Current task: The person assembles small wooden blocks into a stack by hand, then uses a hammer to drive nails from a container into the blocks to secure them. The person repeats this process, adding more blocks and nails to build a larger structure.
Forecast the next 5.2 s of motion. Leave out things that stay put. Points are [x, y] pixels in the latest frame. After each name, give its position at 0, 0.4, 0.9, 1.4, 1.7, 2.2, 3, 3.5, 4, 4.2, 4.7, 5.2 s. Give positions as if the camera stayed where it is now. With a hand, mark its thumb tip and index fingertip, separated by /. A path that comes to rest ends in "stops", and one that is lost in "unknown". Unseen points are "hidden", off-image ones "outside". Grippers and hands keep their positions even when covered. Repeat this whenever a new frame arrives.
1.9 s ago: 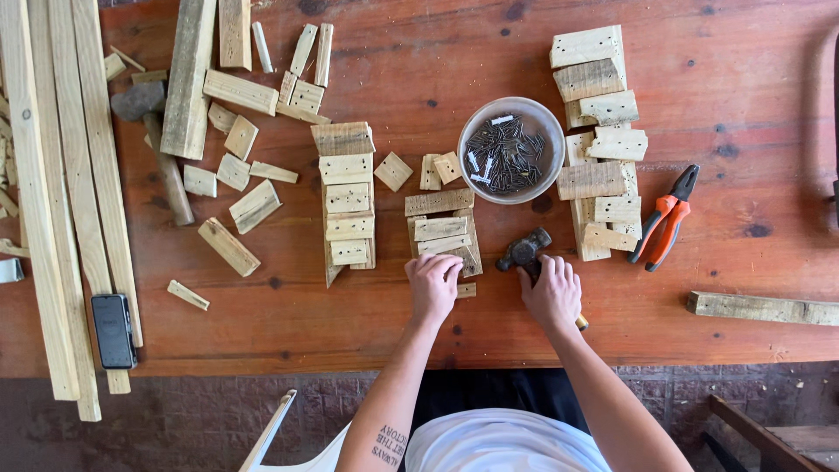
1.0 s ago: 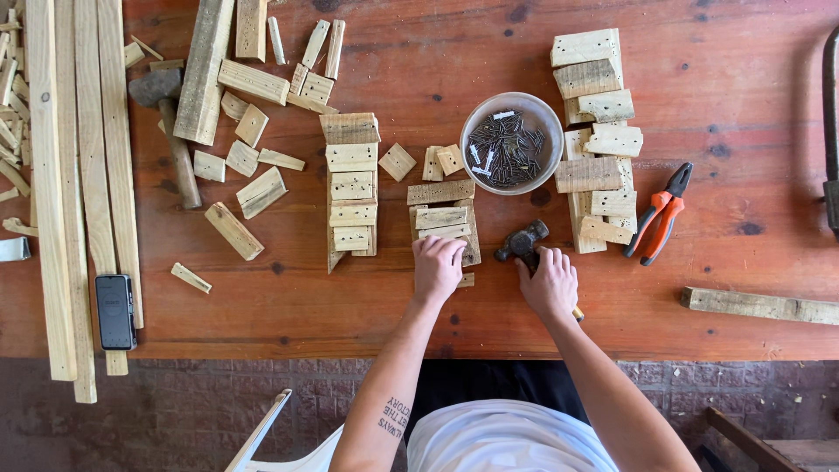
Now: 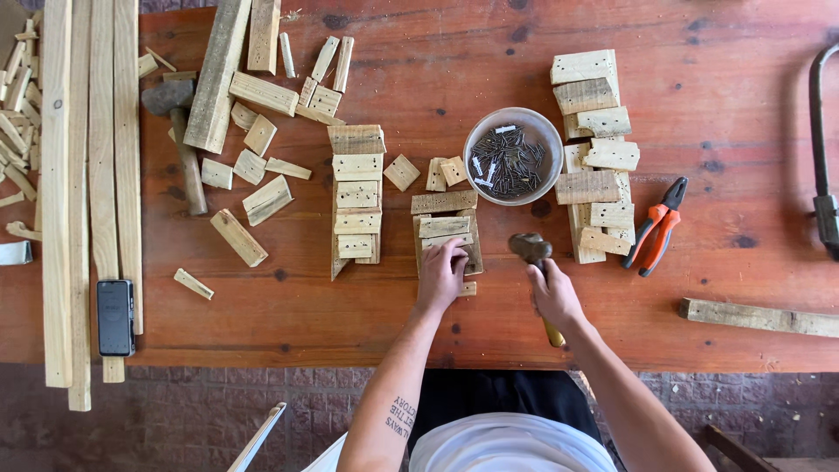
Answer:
ball-peen hammer with yellow handle: [539, 269] [489, 277] [501, 276] [508, 280] [489, 274] [490, 278] [518, 278] [498, 288] [538, 277] stops
left hand: [467, 258]/[464, 241] [464, 260]/[458, 249] [465, 259]/[460, 248] [438, 276]/[452, 258] [437, 280]/[453, 260] [437, 285]/[454, 264] [440, 285]/[454, 261] [442, 283]/[455, 259] [451, 278]/[465, 257] [459, 272]/[465, 250] [487, 209]/[491, 200] [516, 170]/[526, 165]
right hand: [528, 267]/[529, 278] [482, 277]/[486, 282] [494, 276]/[494, 291] [503, 280]/[498, 300] [483, 277]/[487, 284] [482, 278]/[487, 276] [511, 281]/[512, 280] [495, 293]/[496, 285] [526, 281]/[543, 266] stops

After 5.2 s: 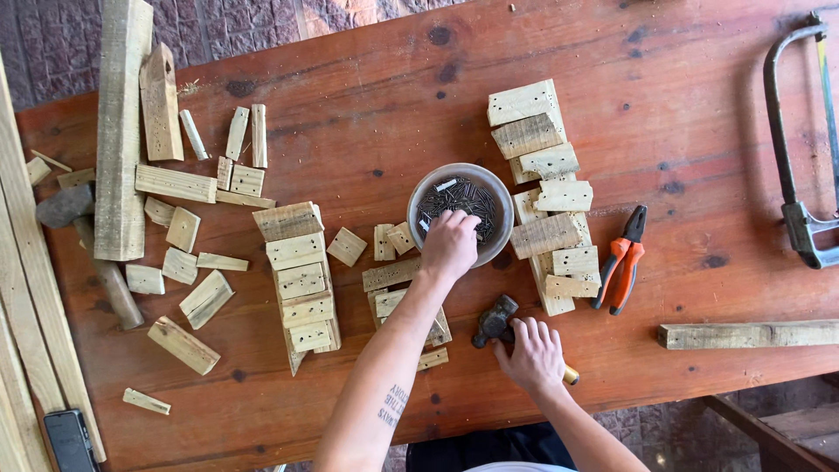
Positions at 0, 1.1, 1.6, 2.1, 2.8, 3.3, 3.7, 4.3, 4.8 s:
left hand: [468, 230]/[478, 222] [467, 227]/[474, 218] [464, 225]/[464, 223] [473, 222]/[475, 212] [478, 218]/[480, 201] [460, 251]/[468, 244] [429, 225]/[436, 219] [422, 219]/[415, 195] [420, 222]/[428, 215]

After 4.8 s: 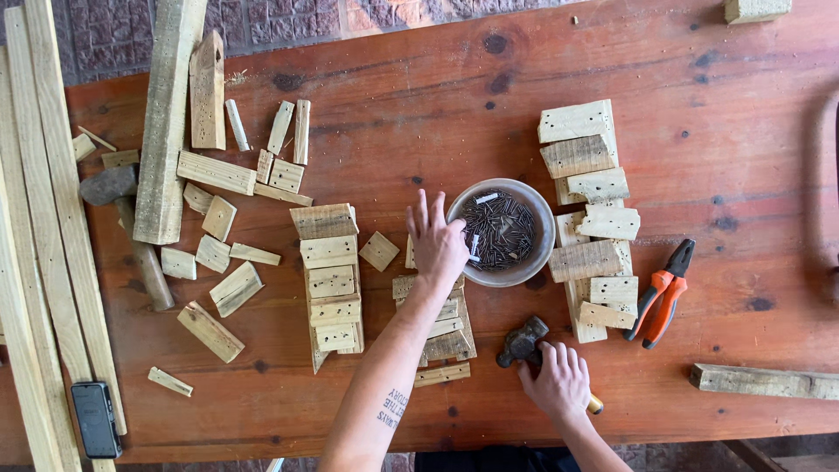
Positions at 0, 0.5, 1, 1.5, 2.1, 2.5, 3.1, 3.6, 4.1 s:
ball-peen hammer with yellow handle: [535, 357] [535, 357] [535, 357] [535, 357] [535, 357] [535, 357] [537, 356] [524, 372] [440, 395]
small metal nail: hidden hidden [450, 268] [383, 397] [408, 356] [414, 351] [423, 351] [412, 359] [405, 361]
left hand: [456, 238]/[464, 231] [475, 236]/[473, 227] [451, 268]/[456, 262] [372, 405]/[379, 384] [409, 356]/[406, 350] [417, 350]/[416, 350] [418, 351]/[423, 352] [414, 361]/[412, 353] [412, 366]/[404, 352]
right hand: [523, 361]/[541, 345] [521, 361]/[542, 344] [519, 364]/[540, 347] [519, 363]/[541, 344] [516, 363]/[539, 343] [518, 364]/[541, 344] [518, 365]/[542, 344] [513, 375]/[518, 365] [428, 400]/[434, 413]

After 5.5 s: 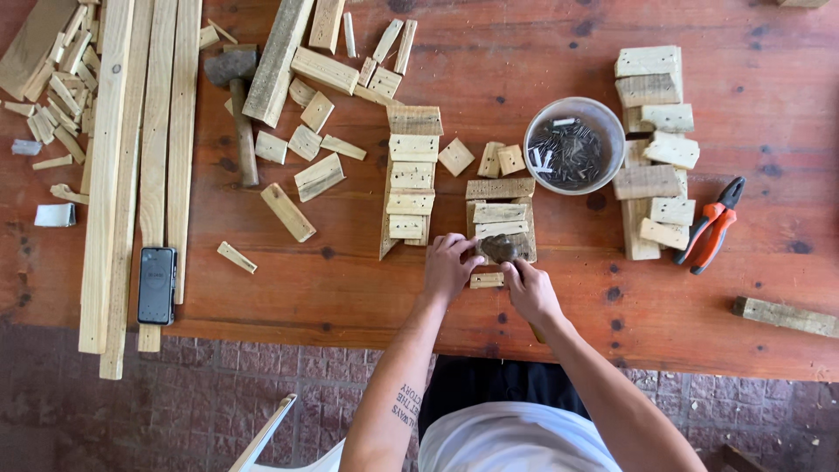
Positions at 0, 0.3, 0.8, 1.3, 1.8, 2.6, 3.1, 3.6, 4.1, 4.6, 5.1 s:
ball-peen hammer with yellow handle: [513, 266] [526, 270] [525, 264] [529, 241] [532, 244] [585, 274] [558, 230] [552, 248] [565, 272] [586, 293] [576, 297]
narrow light wooden slat with holes: [490, 279] [490, 279] [490, 279] [490, 279] [490, 279] [490, 279] [490, 279] [490, 279] [490, 279] [502, 280] [503, 264]
left hand: [482, 260]/[477, 243] [485, 262]/[478, 244] [489, 260]/[478, 228] [488, 261]/[473, 229] [488, 259]/[473, 224] [485, 235]/[486, 212] [496, 253]/[480, 214] [496, 253]/[483, 215] [482, 252]/[473, 235] [481, 296]/[477, 281] [481, 274]/[478, 260]
right hand: [506, 263]/[509, 283] [525, 269]/[518, 296] [532, 255]/[522, 279] [527, 230]/[517, 251] [533, 233]/[520, 251] [574, 275]/[585, 272] [555, 227]/[548, 245] [550, 247]/[543, 262] [561, 275]/[557, 278] [572, 295]/[586, 289] [562, 301]/[578, 291]

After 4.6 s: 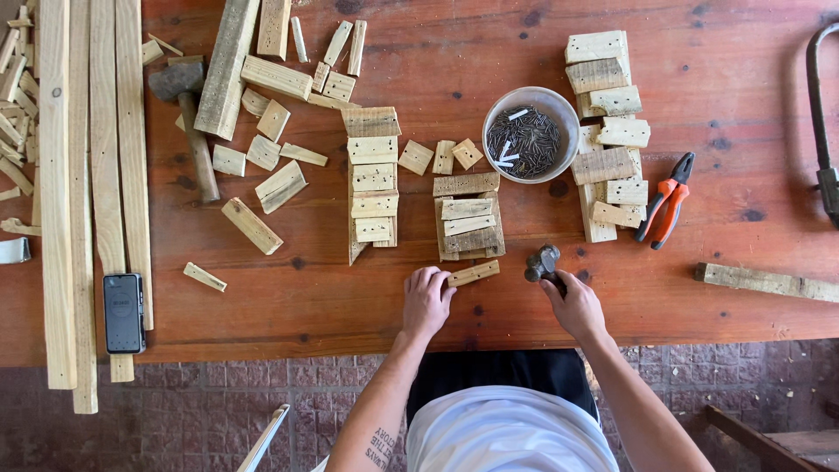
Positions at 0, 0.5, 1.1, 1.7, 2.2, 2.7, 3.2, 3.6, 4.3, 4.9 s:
ball-peen hammer with yellow handle: [553, 278] [544, 283] [541, 283] [542, 283] [541, 283] [541, 283] [538, 285] [541, 287] [543, 294] [543, 294]
narrow light wooden slat with holes: [473, 273] [472, 257] [475, 256] stops
left hand: [454, 291]/[448, 277] [450, 270]/[447, 256] [452, 269]/[451, 255] [452, 268]/[451, 259] [453, 268]/[457, 255] [467, 267]/[454, 262] [471, 267]/[462, 249] [474, 263]/[464, 248] stops
right hand: [540, 281]/[554, 275] [532, 288]/[546, 276] [530, 289]/[543, 277] [529, 289]/[544, 277] [529, 289]/[543, 277] [529, 289]/[543, 276] [527, 291]/[542, 279] [533, 293]/[547, 282] [542, 143]/[541, 144] [545, 149]/[548, 147]

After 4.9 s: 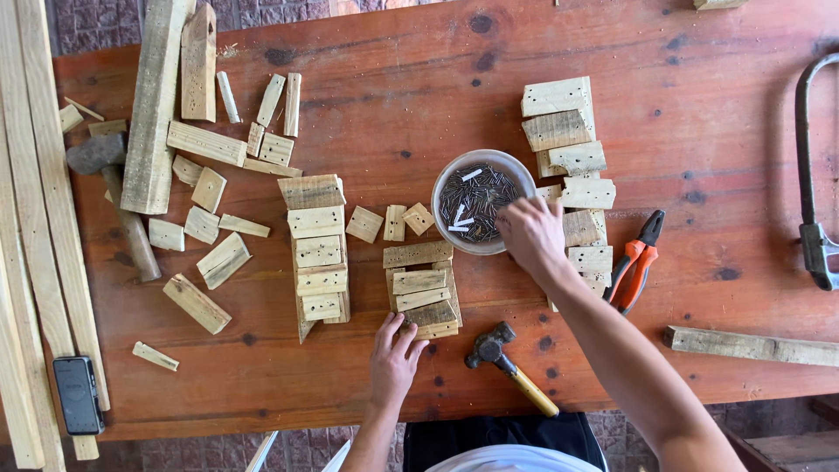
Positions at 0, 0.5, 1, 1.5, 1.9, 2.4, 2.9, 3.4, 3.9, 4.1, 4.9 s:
small metal nail: hidden hidden hidden hidden [507, 239] [459, 334] [450, 328] stops
left hand: [426, 342]/[416, 328] [427, 341]/[417, 325] [428, 340]/[418, 325] [428, 340]/[418, 325] [429, 339]/[416, 326] [427, 340]/[413, 325] [425, 341]/[413, 324] [424, 342]/[413, 325] [426, 346]/[418, 329] [440, 338]/[438, 330] [445, 331]/[442, 329]
right hand: [497, 221]/[501, 217] [526, 227]/[527, 223] [514, 223]/[514, 222] [518, 219]/[514, 218] [508, 239]/[507, 238] [460, 338]/[463, 333] [452, 331]/[456, 329] [449, 334]/[453, 331] [445, 328]/[448, 321] [443, 330]/[445, 323] [484, 389]/[506, 366]

